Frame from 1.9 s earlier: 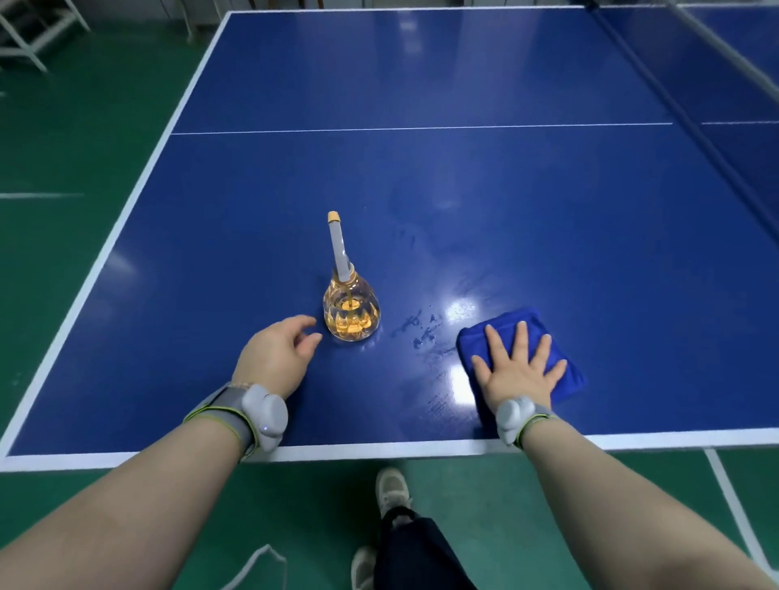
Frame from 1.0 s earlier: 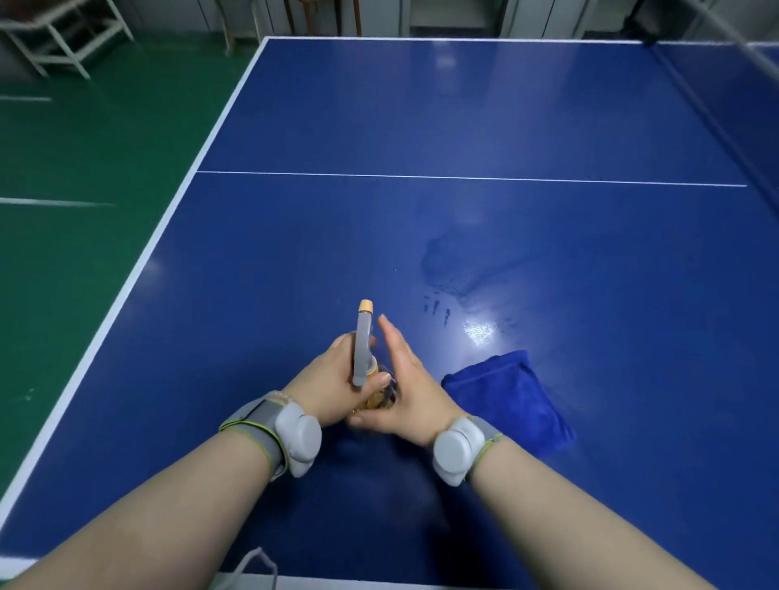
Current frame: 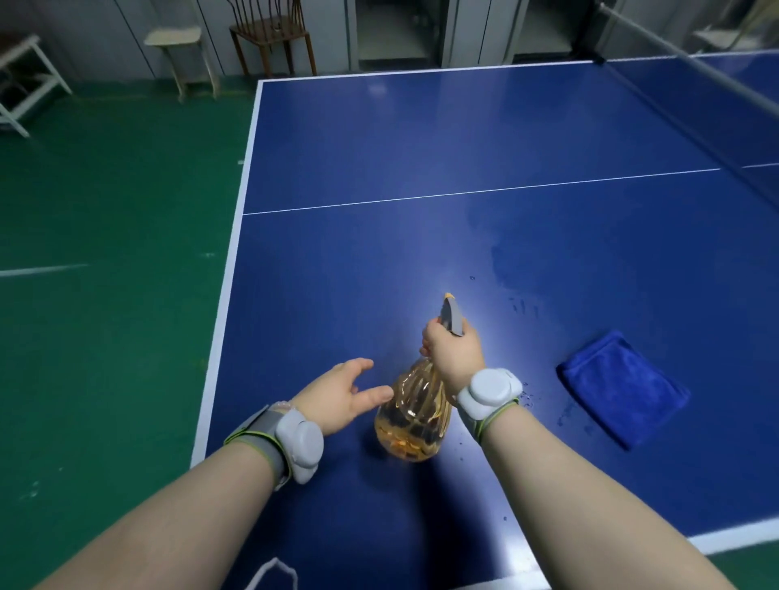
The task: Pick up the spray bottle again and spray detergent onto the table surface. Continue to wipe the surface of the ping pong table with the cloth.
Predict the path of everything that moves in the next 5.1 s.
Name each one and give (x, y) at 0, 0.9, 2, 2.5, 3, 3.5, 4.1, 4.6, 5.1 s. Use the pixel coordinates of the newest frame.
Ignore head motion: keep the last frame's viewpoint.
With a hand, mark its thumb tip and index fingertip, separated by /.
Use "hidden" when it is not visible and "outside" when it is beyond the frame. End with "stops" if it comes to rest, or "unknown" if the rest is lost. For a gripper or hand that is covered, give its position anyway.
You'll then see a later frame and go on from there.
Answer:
amber spray bottle: (417, 404) (445, 524) outside (265, 504) (249, 382) (253, 328) (251, 305) stops
left hand: (389, 387)/(372, 357) (380, 416)/(380, 447) outside (272, 556)/(268, 478) (257, 413)/(248, 362) (263, 349)/(244, 308) (262, 347)/(214, 311) (337, 428)/(296, 390) (425, 452)/(401, 406)
right hand: (428, 329)/(431, 332) (462, 438)/(468, 424) outside/(343, 575) (260, 417)/(266, 411) (221, 353)/(292, 320) (312, 358)/(336, 353) (356, 375)/(364, 372) (500, 376)/(494, 366) (596, 383)/(603, 356)

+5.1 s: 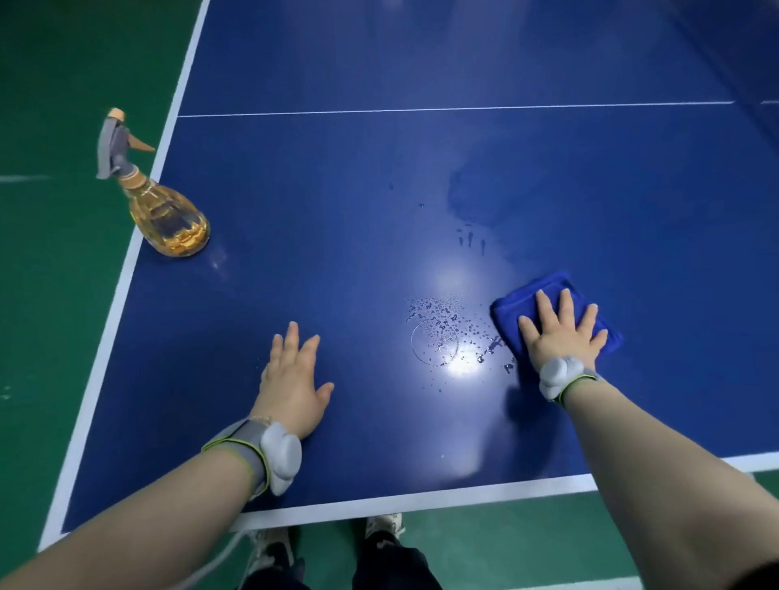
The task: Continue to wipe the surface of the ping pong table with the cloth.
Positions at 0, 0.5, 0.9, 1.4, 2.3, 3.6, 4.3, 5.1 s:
folded blue cloth: (554, 320) (448, 334) (498, 335) (580, 359) (621, 393) (478, 466) (279, 437) (96, 470)
left hand: (329, 376)/(311, 330) (352, 373)/(340, 337) (347, 357)/(347, 329) (335, 353)/(349, 330) (323, 362)/(344, 330) (111, 437)/(115, 399) (56, 454)/(74, 447) (31, 474)/(70, 472)
right hand: (527, 322)/(542, 296) (412, 346)/(431, 306) (463, 344)/(480, 308) (541, 341)/(578, 325) (583, 371)/(618, 357) (429, 430)/(486, 420) (234, 449)/(278, 396) (44, 522)/(73, 442)

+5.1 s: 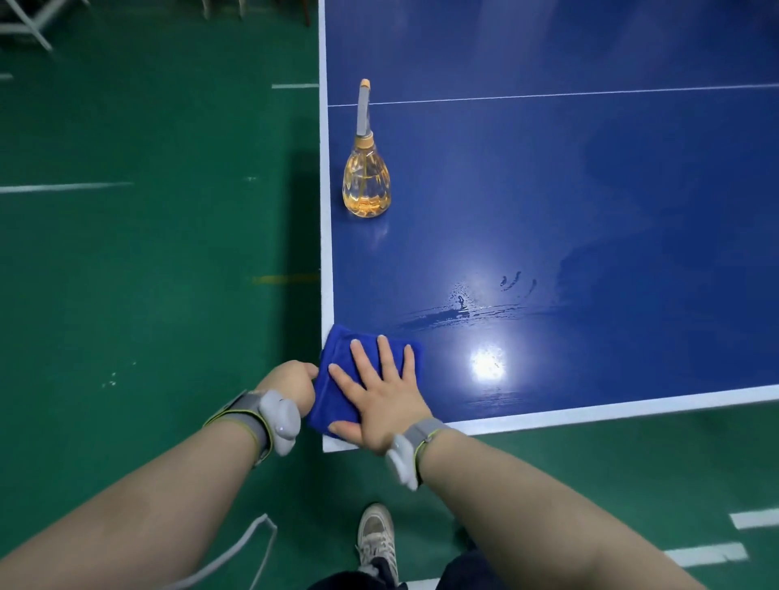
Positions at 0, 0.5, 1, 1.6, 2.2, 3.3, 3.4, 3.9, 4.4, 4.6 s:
folded blue cloth: (366, 381) (482, 339) (369, 355) (347, 318) (499, 265) (642, 233) (678, 238) (541, 222) (642, 188) (611, 185)
left hand: (299, 390)/(322, 392) (279, 385)/(306, 361) (278, 385)/(292, 363) (286, 361)/(292, 339) (374, 289)/(375, 267) (469, 232)/(465, 216) (468, 230)/(464, 215) (473, 206)/(470, 191) (456, 209)/(465, 186) (442, 223)/(440, 199)
right hand: (332, 423)/(333, 362) (440, 346)/(468, 308) (349, 395)/(339, 344) (323, 354)/(312, 307) (466, 278)/(481, 245) (608, 232)/(633, 214) (640, 226)/(671, 218) (514, 237)/(516, 205) (610, 185)/(632, 172) (577, 178)/(602, 163)

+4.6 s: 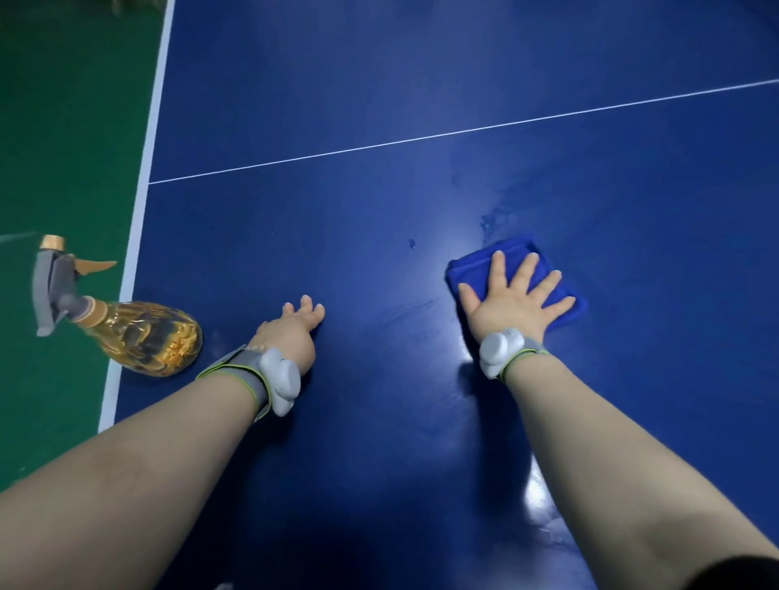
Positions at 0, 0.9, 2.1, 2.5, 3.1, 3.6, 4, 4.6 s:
folded blue cloth: (514, 288) (512, 236) (417, 186) (403, 168) (322, 174) (349, 179) (309, 270) (335, 340)
left hand: (297, 346)/(303, 302) (264, 306)/(289, 262) (262, 239)/(276, 215) (258, 243)/(272, 217) (268, 237)/(268, 217) (251, 249)/(257, 226) (229, 298)/(243, 275) (138, 387)/(170, 378)
right hand: (465, 282)/(504, 252) (468, 228)/(506, 208) (378, 196)/(403, 164) (372, 182)/(389, 151) (292, 189)/(300, 157) (315, 193)/(335, 164) (272, 300)/(283, 256) (287, 348)/(324, 307)

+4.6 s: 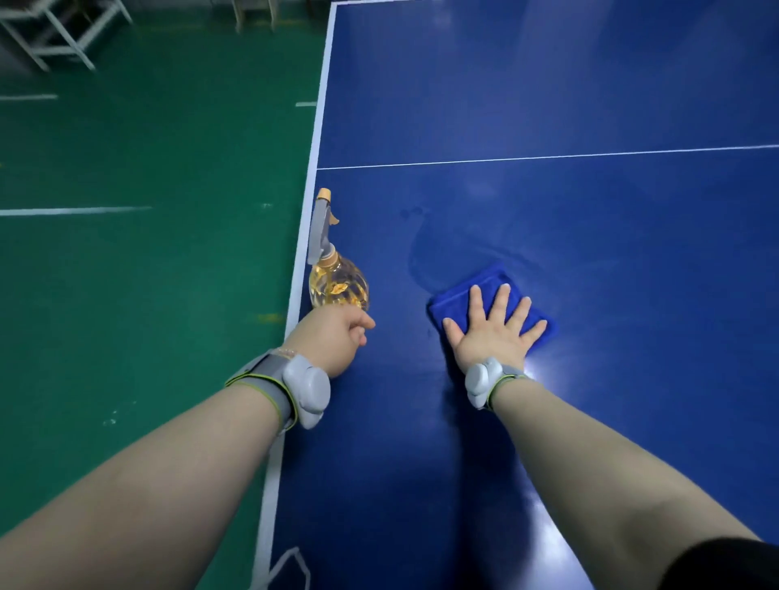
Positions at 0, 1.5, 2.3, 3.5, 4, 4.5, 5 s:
amber spray bottle: (336, 280) (345, 253) (348, 183) (363, 111) (411, 106) (416, 110) (411, 105)
folded blue cloth: (489, 316) (393, 321) (426, 276) (369, 196) (418, 201) (402, 292) (397, 167)
left hand: (352, 323)/(368, 322) (354, 238)/(358, 227) (366, 161)/(366, 157) (378, 76)/(393, 73) (428, 66)/(441, 63) (429, 71)/(441, 75) (419, 70)/(439, 74)
right hand: (448, 317)/(478, 287) (350, 311)/(396, 292) (399, 251)/(444, 255) (347, 176)/(386, 180) (399, 180)/(438, 186) (412, 259)/(432, 299) (381, 149)/(413, 150)

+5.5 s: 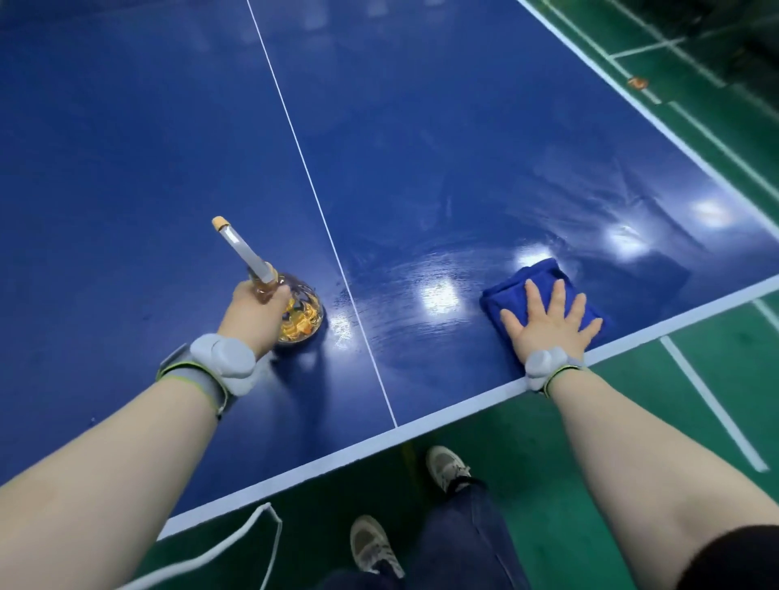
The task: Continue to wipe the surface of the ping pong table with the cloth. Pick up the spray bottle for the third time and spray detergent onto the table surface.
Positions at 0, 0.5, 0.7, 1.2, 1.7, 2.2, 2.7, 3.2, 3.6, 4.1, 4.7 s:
amber spray bottle: (288, 305) (286, 302) (286, 302) (286, 302) (286, 302) (286, 302) (282, 303) (288, 304) (257, 309) (256, 331) (284, 322)
folded blue cloth: (542, 310) (385, 387) (441, 365) (585, 306) (405, 317) (327, 331) (328, 332) (334, 327) (313, 308) (247, 311) (247, 311)
left hand: (286, 286)/(285, 289) (300, 379)/(302, 354) (311, 373)/(315, 356) (293, 356)/(312, 372) (248, 336)/(241, 334) (227, 301)/(224, 262) (268, 285)/(261, 261) (276, 275)/(274, 262) (243, 259)/(243, 259) (221, 271)/(234, 265) (142, 296)/(157, 288)
right hand: (505, 310)/(533, 284) (353, 419)/(356, 363) (411, 394)/(409, 342) (536, 303)/(568, 279) (373, 338)/(394, 295) (311, 362)/(330, 312) (326, 361)/(334, 327) (330, 371)/(336, 325) (302, 339)/(313, 300) (198, 294)/(196, 253) (227, 252)/(233, 230)

